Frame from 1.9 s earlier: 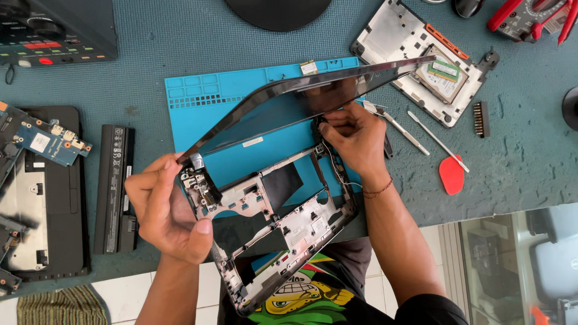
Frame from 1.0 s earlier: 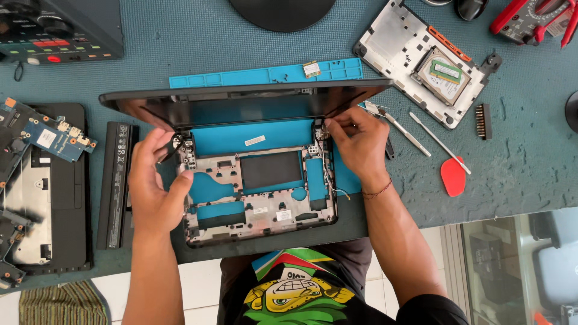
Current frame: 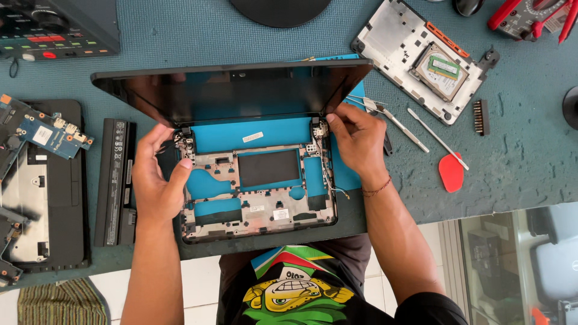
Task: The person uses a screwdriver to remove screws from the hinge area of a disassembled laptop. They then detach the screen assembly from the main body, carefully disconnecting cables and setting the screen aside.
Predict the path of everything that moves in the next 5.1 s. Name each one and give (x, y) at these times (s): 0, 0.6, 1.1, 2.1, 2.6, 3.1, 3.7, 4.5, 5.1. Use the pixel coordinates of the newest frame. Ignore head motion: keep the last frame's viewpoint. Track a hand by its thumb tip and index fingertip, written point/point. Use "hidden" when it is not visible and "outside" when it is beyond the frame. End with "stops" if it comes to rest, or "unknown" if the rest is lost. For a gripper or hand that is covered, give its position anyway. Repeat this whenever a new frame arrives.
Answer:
black and red screwdriver: hidden hidden hidden (367, 131) (360, 133) (353, 132) (346, 135) (335, 135) (335, 129)
left hand: (189, 160)/(162, 126) (189, 156)/(141, 121) (313, 158)/(320, 138) (314, 165)/(317, 144) (314, 171)/(318, 146) stops
right hand: (336, 116)/(332, 110) (337, 118)/(333, 111) (338, 120)/(334, 113) (370, 142)/(369, 126) (363, 135)/(379, 124) (356, 131)/(367, 113) (344, 130)/(348, 120) (334, 132)/(330, 125) (333, 131)/(344, 113)

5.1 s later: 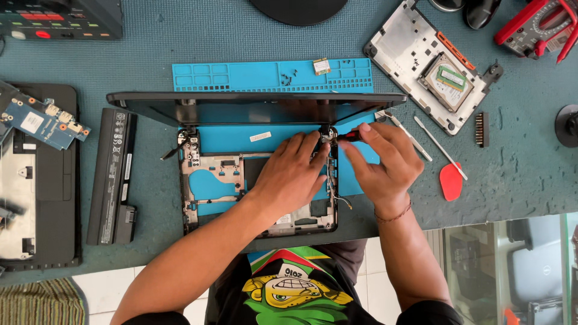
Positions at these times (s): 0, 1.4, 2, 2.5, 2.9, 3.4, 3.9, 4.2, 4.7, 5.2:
black and red screwdriver: (352, 135) (357, 135) (359, 136) (361, 134) (374, 130) (372, 129) (367, 132) (361, 136) (355, 136) (348, 137)
left hand: (322, 175)/(325, 148) (323, 176)/(328, 147) (324, 175)/(326, 150) (322, 174)/(326, 149) (326, 169)/(331, 148) (325, 152)/(324, 150) (333, 154)/(340, 150) (330, 154)/(329, 145) (324, 161)/(325, 147) (320, 162)/(324, 148)
right hand: (349, 137)/(364, 120) (354, 139)/(377, 118) (349, 141)/(373, 123) (352, 138)/(382, 119) (378, 129)/(419, 113) (377, 124)/(408, 103) (364, 135)/(401, 112) (359, 137)/(398, 122) (353, 139)/(379, 122) (340, 139)/(353, 122)

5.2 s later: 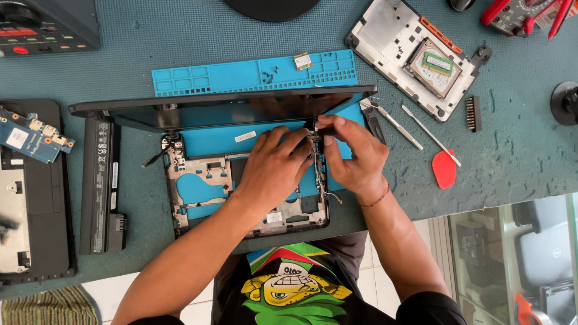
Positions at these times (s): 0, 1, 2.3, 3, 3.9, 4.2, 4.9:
black and red screwdriver: (329, 131) (334, 129) (336, 127) (336, 129) (350, 130) (342, 139) (301, 157)
left hand: (308, 158)/(310, 144) (308, 157)/(309, 151) (308, 158)/(310, 150) (308, 158)/(310, 149) (311, 150)/(317, 143) (312, 166)/(303, 140) (121, 137)/(140, 113)
right hand: (322, 134)/(332, 116) (332, 134)/(352, 114) (333, 132)/(353, 112) (337, 133)/(356, 113) (352, 130)/(387, 104) (352, 139)/(383, 115) (307, 156)/(328, 126)

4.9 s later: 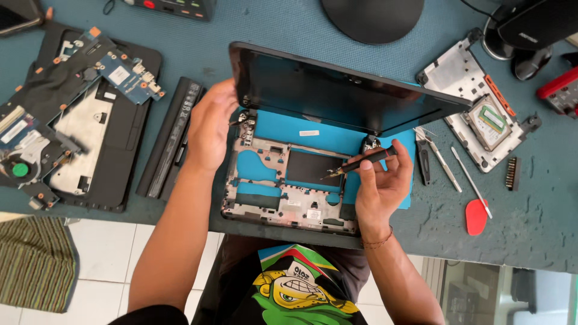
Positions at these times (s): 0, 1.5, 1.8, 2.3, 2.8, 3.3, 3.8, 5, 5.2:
black and red screwdriver: (361, 163) (252, 124) (246, 122) (244, 126) (242, 125) (239, 124) (239, 124) (249, 127) (249, 121)
left hand: (222, 99)/(243, 83) (229, 138)/(245, 92) (229, 136)/(245, 87) (232, 136)/(245, 87) (231, 136)/(245, 90) (230, 133)/(246, 89) (227, 133)/(245, 89) (224, 119)/(241, 88) (231, 121)/(240, 85)
right hand: (368, 164)/(396, 142) (255, 125)/(257, 106) (247, 128)/(242, 111) (248, 132)/(243, 124) (239, 135)/(235, 121) (248, 133)/(234, 123) (251, 131)/(235, 126) (254, 134)/(248, 122) (250, 128)/(246, 116)

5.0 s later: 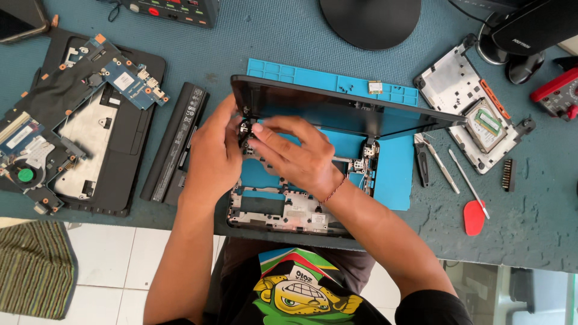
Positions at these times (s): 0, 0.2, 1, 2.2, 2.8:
black and red screwdriver: (254, 132) (254, 126) (252, 126) (285, 143) (404, 165)
left hand: (229, 124)/(246, 94) (236, 126)/(245, 91) (238, 131)/(237, 96) (246, 129)/(242, 92) (238, 110)/(243, 97)
right hand: (259, 139)/(254, 128) (255, 134)/(252, 121) (255, 142)/(250, 132) (286, 144)/(300, 129) (400, 150)/(415, 138)

